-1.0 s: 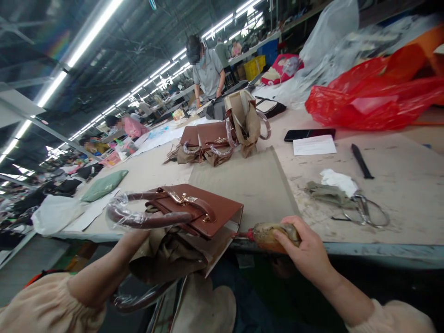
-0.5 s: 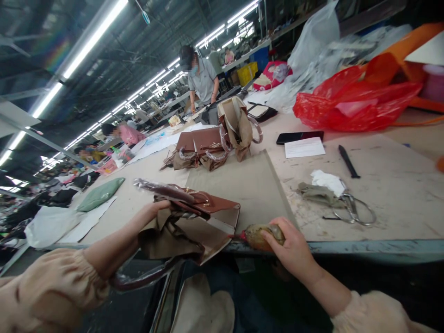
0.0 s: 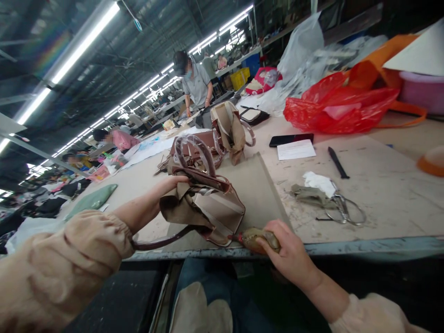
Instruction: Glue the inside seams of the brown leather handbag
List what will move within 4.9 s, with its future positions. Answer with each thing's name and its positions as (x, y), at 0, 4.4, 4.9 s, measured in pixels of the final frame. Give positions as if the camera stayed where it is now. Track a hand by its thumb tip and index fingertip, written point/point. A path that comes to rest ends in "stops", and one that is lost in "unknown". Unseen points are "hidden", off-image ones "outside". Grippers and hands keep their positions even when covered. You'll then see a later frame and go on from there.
brown leather handbag: (203, 205) (193, 224) (194, 221)
glue bottle with red nozzle: (258, 240) (267, 243) (263, 247)
left hand: (191, 183)/(197, 177) (177, 205)/(184, 201) (178, 202)/(185, 197)
right hand: (260, 237)/(263, 237) (271, 242)/(273, 238) (267, 250)/(267, 244)

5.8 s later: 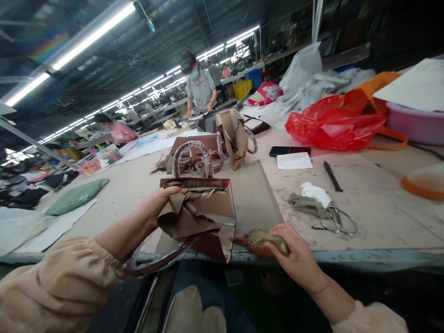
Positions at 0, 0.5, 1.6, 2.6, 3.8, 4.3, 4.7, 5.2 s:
brown leather handbag: (200, 217) (200, 214) (202, 213) (207, 212) (206, 212) (207, 216) stops
glue bottle with red nozzle: (264, 243) (264, 247) (264, 231) (265, 218) (269, 213) (265, 224) (268, 224) (270, 221)
left hand: (187, 194)/(193, 192) (190, 191)/(196, 189) (194, 186)/(196, 182) (201, 180)/(203, 179) (201, 180)/(204, 180) unknown
right hand: (267, 241)/(268, 239) (267, 239)/(269, 238) (267, 227)/(270, 226) (267, 219)/(268, 214) (273, 211)/(275, 208) (267, 217)/(270, 216) (271, 217)/(273, 216) (273, 216)/(275, 214)

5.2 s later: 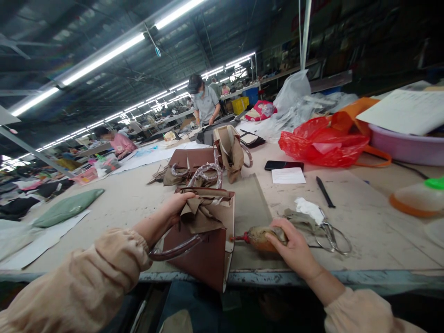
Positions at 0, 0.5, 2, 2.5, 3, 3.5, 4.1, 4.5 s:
glue bottle with red nozzle: (265, 239) (268, 230) (266, 213) (267, 220) (265, 220) (265, 208) (264, 211) (266, 207)
right hand: (268, 233)/(270, 231) (270, 227)/(272, 224) (270, 211)/(273, 207) (270, 214)/(272, 213) (269, 214)/(271, 213) (270, 204)/(273, 202) stops

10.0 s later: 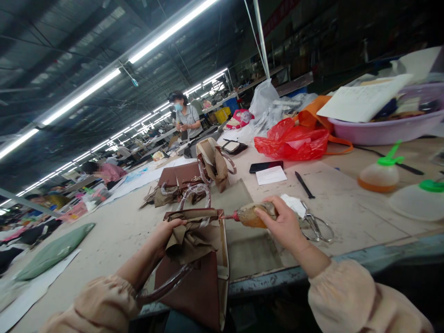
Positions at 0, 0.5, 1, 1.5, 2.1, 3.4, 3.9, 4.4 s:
brown leather handbag: (194, 262) (195, 262) (195, 262) (187, 256) (194, 240) (207, 237) (208, 241) (206, 242)
glue bottle with red nozzle: (255, 216) (257, 213) (257, 213) (282, 196) (324, 191) (341, 216) (346, 215) (351, 214)
left hand: (188, 223)/(188, 223) (188, 223)/(189, 221) (188, 223)/(189, 222) (177, 222)/(180, 218) (187, 259)/(189, 261) (205, 262)/(211, 255) (204, 268)/(213, 254) (205, 269)/(214, 254)
right hand: (258, 208)/(261, 206) (260, 206)/(264, 205) (259, 207)/(264, 205) (292, 188)/(287, 191) (334, 191)/(322, 190) (345, 222)/(356, 215) unknown

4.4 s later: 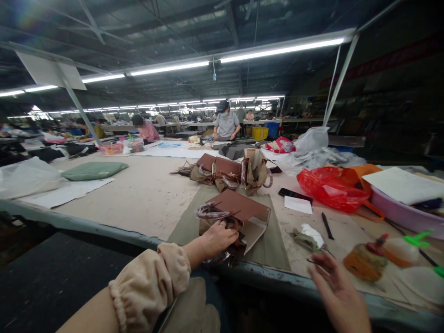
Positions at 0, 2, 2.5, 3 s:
left hand: (230, 240)/(238, 235) (209, 234)/(202, 222) (225, 237)/(226, 235) (226, 235)/(225, 229)
right hand: (312, 270)/(321, 252) (240, 236)/(237, 225) (230, 243)/(229, 236) (236, 241)/(229, 227)

